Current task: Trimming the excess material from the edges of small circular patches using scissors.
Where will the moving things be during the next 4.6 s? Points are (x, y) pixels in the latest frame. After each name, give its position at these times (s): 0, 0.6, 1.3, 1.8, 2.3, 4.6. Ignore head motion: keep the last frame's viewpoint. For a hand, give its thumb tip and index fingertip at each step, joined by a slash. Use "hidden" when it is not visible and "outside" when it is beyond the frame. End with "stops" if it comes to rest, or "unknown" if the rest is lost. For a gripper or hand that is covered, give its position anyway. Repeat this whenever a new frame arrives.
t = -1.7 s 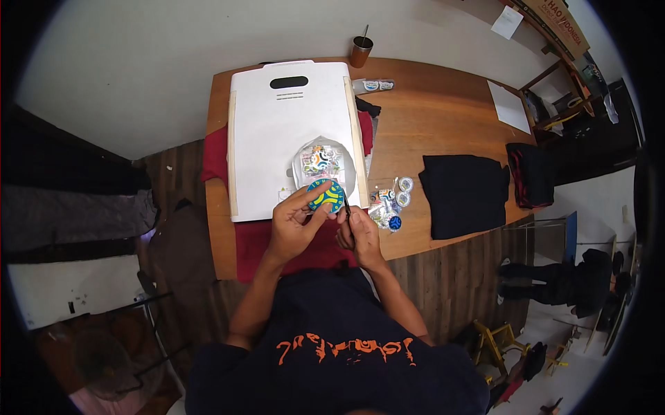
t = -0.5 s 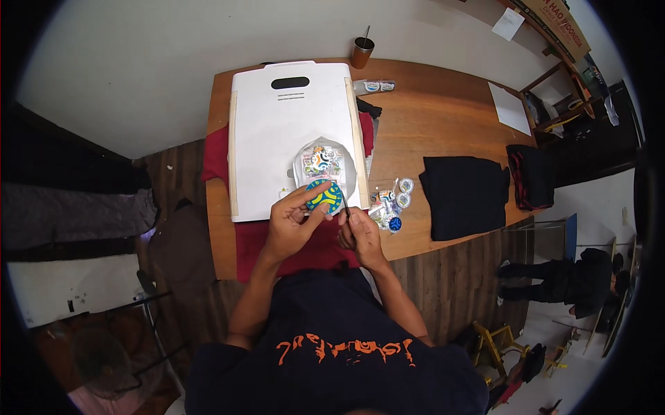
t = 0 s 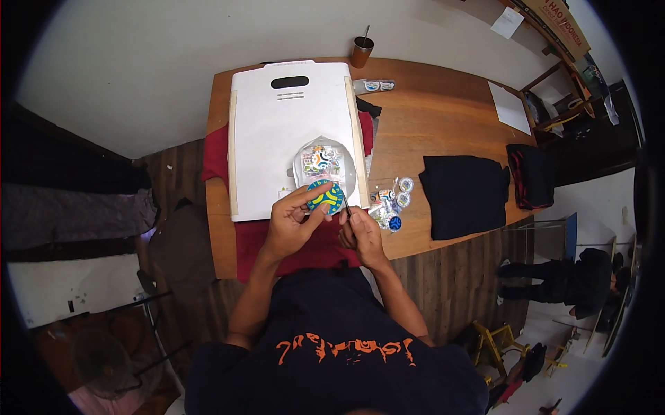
left hand: (322, 205)/(326, 180) (311, 205)/(317, 182) (323, 211)/(330, 190) (324, 210)/(331, 188) (324, 210)/(333, 190) (322, 211)/(332, 194)

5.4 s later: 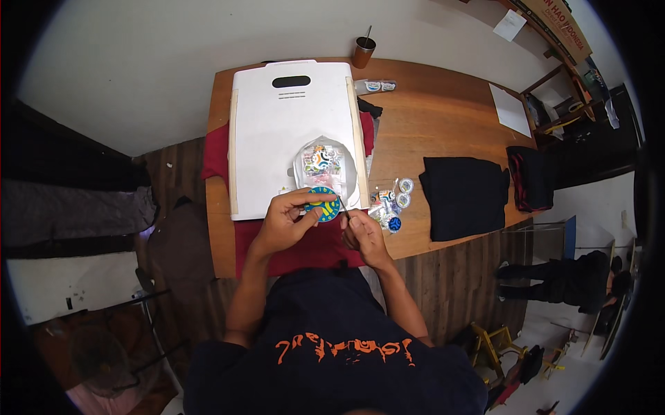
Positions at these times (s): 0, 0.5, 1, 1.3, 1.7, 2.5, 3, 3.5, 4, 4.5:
left hand: (316, 209)/(328, 194) (316, 206)/(325, 189) (320, 200)/(323, 184) stops

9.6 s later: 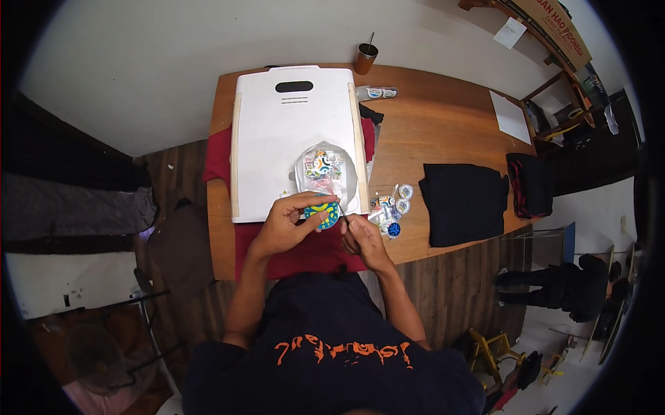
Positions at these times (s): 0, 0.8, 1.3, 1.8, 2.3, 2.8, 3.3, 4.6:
round blue and yellow patch: (322, 212) (319, 208) (321, 214) (323, 206) (318, 204) (312, 196) (315, 200) (323, 203)
small black thread snips: (345, 218) (363, 211) (355, 211) (357, 212) (361, 210) (343, 226) (335, 224) (343, 217)
left hand: (321, 213)/(330, 195) (318, 209)/(325, 190) (318, 216)/(328, 200) (316, 211)/(320, 199) (313, 206)/(316, 186) (310, 199)/(308, 176) (312, 201)/(310, 179) (319, 206)/(320, 183)
right hand: (350, 220)/(338, 230) (362, 207)/(348, 199) (326, 216)/(328, 214) (327, 212)/(332, 213) (333, 206)/(330, 204) (345, 221)/(328, 222) (338, 223)/(323, 232) (345, 217)/(332, 227)

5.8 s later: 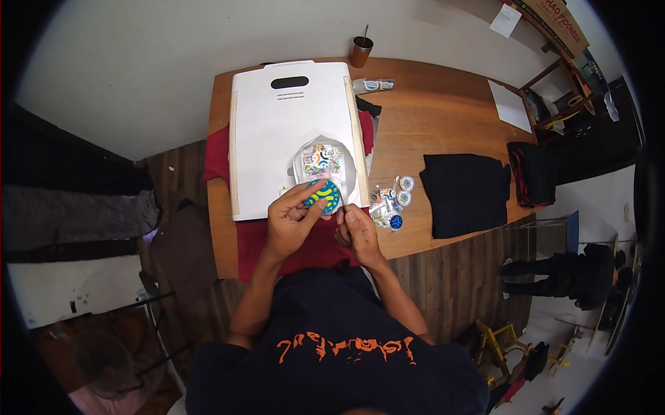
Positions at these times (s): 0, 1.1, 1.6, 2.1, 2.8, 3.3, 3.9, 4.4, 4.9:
left hand: (318, 200)/(320, 178) (319, 201)/(320, 179) (318, 202)/(321, 179) (319, 202)/(321, 179) (319, 201)/(323, 178) (320, 203)/(324, 181) (319, 204)/(326, 182) (318, 205)/(325, 184) (319, 213)/(326, 192)

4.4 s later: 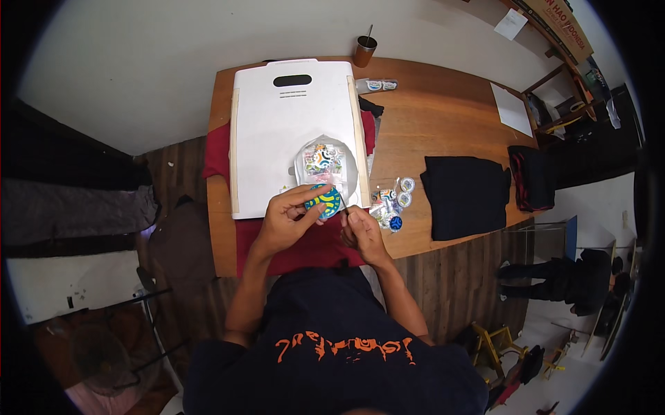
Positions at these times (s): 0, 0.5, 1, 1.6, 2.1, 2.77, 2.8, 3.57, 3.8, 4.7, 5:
round blue and yellow patch: (322, 201) (323, 208) (320, 204) (303, 199) (294, 204) (301, 193) (302, 192) (304, 198) (307, 199) (326, 212) (329, 221)
small black thread snips: (346, 213) (346, 217) (353, 215) (347, 247) (334, 253) (374, 175) (371, 173) (357, 186) (358, 187) (351, 203) (354, 214)
left hand: (317, 205)/(325, 184) (318, 213)/(326, 192) (317, 208)/(321, 186) (303, 200)/(303, 179) (292, 204)/(291, 187) (299, 193)/(297, 174) (300, 192)/(298, 173) (303, 198)/(302, 179) (305, 200)/(304, 180) (316, 210)/(321, 198) (324, 221)/(327, 209)

